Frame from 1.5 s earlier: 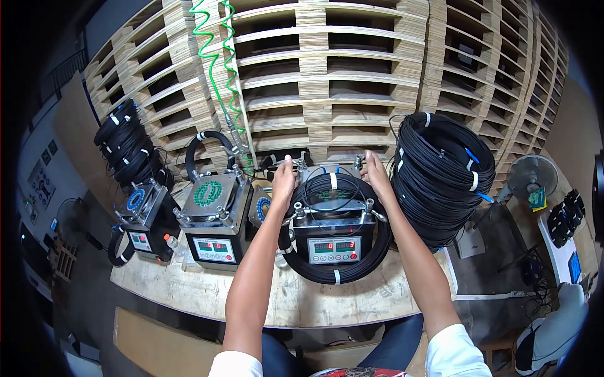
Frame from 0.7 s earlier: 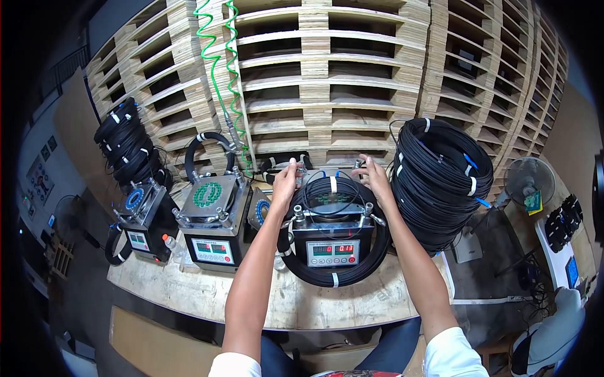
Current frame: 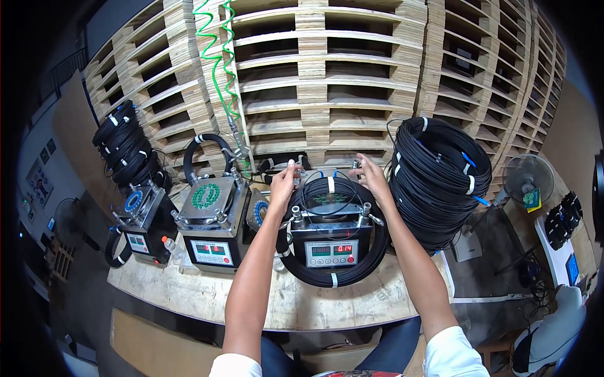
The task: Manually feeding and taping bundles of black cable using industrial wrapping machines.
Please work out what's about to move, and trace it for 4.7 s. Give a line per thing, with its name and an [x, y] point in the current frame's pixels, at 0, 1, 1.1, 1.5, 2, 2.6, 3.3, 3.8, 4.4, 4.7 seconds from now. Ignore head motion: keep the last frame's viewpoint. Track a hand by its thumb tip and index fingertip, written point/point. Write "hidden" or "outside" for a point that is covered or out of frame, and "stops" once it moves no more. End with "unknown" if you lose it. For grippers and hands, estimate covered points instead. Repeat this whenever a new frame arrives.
left hand: [291, 161]/[301, 169] [303, 164]/[298, 159] [305, 165]/[301, 160] [307, 168]/[304, 164] [308, 168]/[308, 167] [309, 169]/[313, 170] [298, 162]/[308, 168] [285, 156]/[302, 163] [276, 158]/[293, 165] [284, 157]/[300, 164]
right hand: [363, 159]/[356, 156] [363, 159]/[361, 155] [360, 160]/[357, 155] [359, 162]/[357, 155] [355, 165]/[359, 154] [359, 161]/[361, 154] [356, 163]/[361, 152] [363, 158]/[365, 153] stops

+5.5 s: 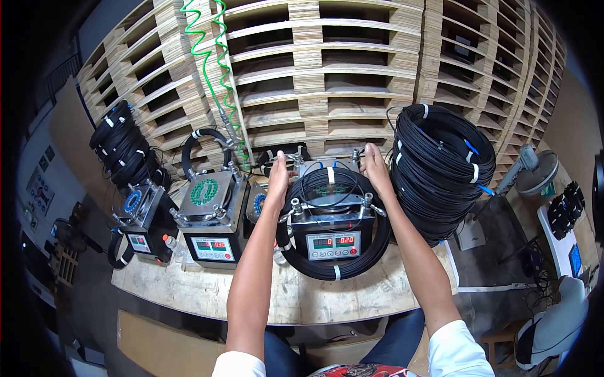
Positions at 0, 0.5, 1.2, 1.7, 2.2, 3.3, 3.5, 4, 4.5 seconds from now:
left hand: [284, 150]/[288, 155] [281, 152]/[282, 157] [282, 152]/[282, 155] [281, 153]/[286, 158] [292, 154]/[302, 160] [288, 152]/[292, 152] [295, 153]/[295, 149] [294, 155]/[296, 155] [294, 153]/[292, 152]
right hand: [371, 146]/[373, 143] [369, 145]/[368, 145] [371, 146]/[369, 146] [365, 147]/[358, 145] [369, 146]/[358, 148] [373, 146]/[359, 148] [374, 146]/[363, 148] [370, 146]/[358, 150] [366, 146]/[356, 150]

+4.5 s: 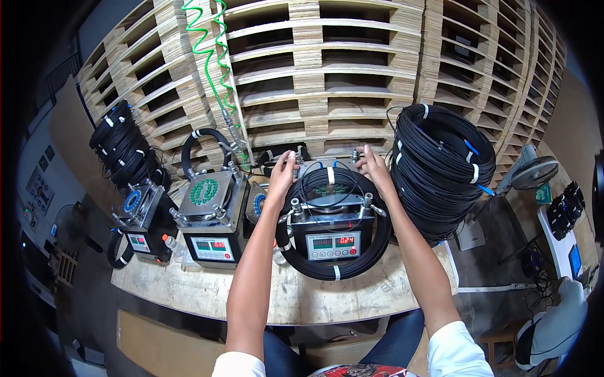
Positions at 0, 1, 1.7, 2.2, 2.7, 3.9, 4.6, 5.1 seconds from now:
right hand: [366, 147]/[356, 151] [369, 145]/[364, 144] [365, 148]/[368, 143] [359, 151]/[361, 146] [360, 149]/[362, 148] [363, 149]/[364, 146] [364, 149]/[357, 146] [360, 153]/[354, 150]

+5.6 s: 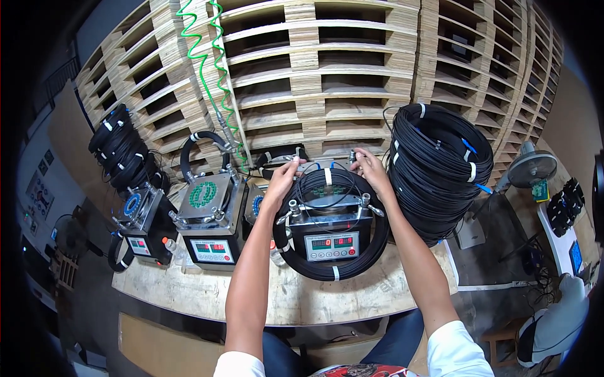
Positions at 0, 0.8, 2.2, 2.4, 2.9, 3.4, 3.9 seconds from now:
left hand: [297, 158]/[304, 164] [298, 159]/[302, 163] [292, 159]/[293, 167] [295, 161]/[297, 169] [294, 165]/[295, 168] [293, 165]/[295, 167] [294, 163]/[279, 155]
right hand: [358, 155]/[353, 150] [356, 155]/[355, 150] [354, 147]/[355, 156] [357, 147]/[356, 155] [360, 149]/[360, 153] [346, 152]/[340, 147] [356, 161]/[348, 148]

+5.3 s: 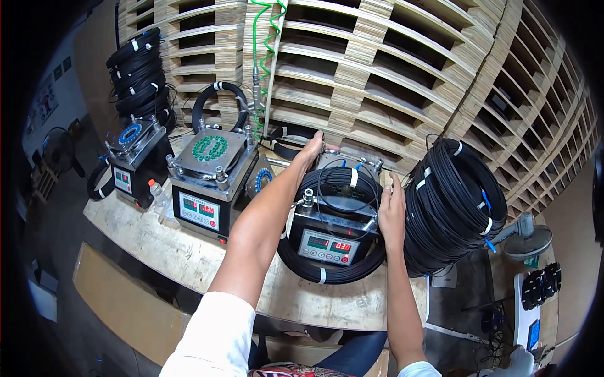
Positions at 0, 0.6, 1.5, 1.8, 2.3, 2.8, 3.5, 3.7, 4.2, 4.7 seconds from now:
left hand: [320, 130]/[337, 149] [300, 195]/[296, 188] [307, 210]/[301, 198] [306, 209]/[294, 169] [308, 210]/[294, 175] [310, 211]/[295, 176] [309, 212]/[293, 177] [308, 211]/[293, 177] [306, 162]/[304, 159] [332, 159]/[335, 158]
right hand: [390, 187]/[394, 175] [389, 185]/[390, 173] [395, 193]/[395, 183] [389, 212]/[398, 212] [381, 226]/[392, 220] [375, 232]/[372, 224] [356, 166]/[350, 163] [353, 165]/[348, 161] [368, 167]/[375, 167] [375, 182]/[380, 182]

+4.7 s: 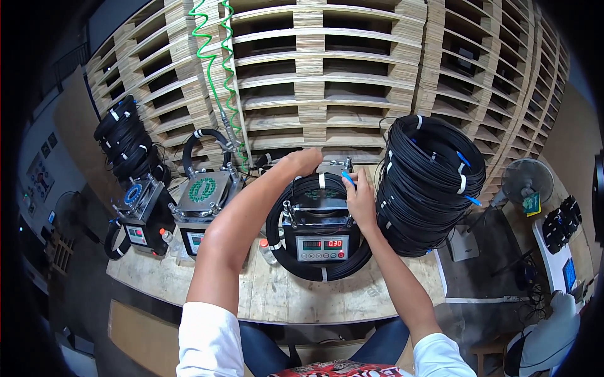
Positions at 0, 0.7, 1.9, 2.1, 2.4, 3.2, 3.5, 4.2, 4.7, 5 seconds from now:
coiled black cable with white tape and blue connectors: [320, 226] [320, 233] [321, 231] [324, 230] [324, 229] [317, 318] stops
square metal fixture plate with green slots: [320, 194] [320, 194] [320, 194] [320, 194] [320, 194] [320, 194] [320, 194] [320, 194] [317, 177] [308, 161]
left hand: [310, 169]/[313, 167] [280, 200]/[281, 202] [275, 232]/[266, 215] [282, 238]/[269, 214] [280, 235]/[268, 209] [274, 322]/[266, 295] [280, 319]/[273, 296] [270, 224]/[271, 219] [296, 185]/[291, 173] [292, 184]/[289, 175]
right hand: [347, 177]/[353, 177] [354, 203]/[356, 204] [374, 222]/[378, 206] [366, 230]/[378, 205] [369, 228]/[377, 201] [366, 316]/[369, 289] [362, 313]/[365, 290] [372, 207]/[368, 206] [346, 166]/[346, 171] [323, 140]/[323, 148]

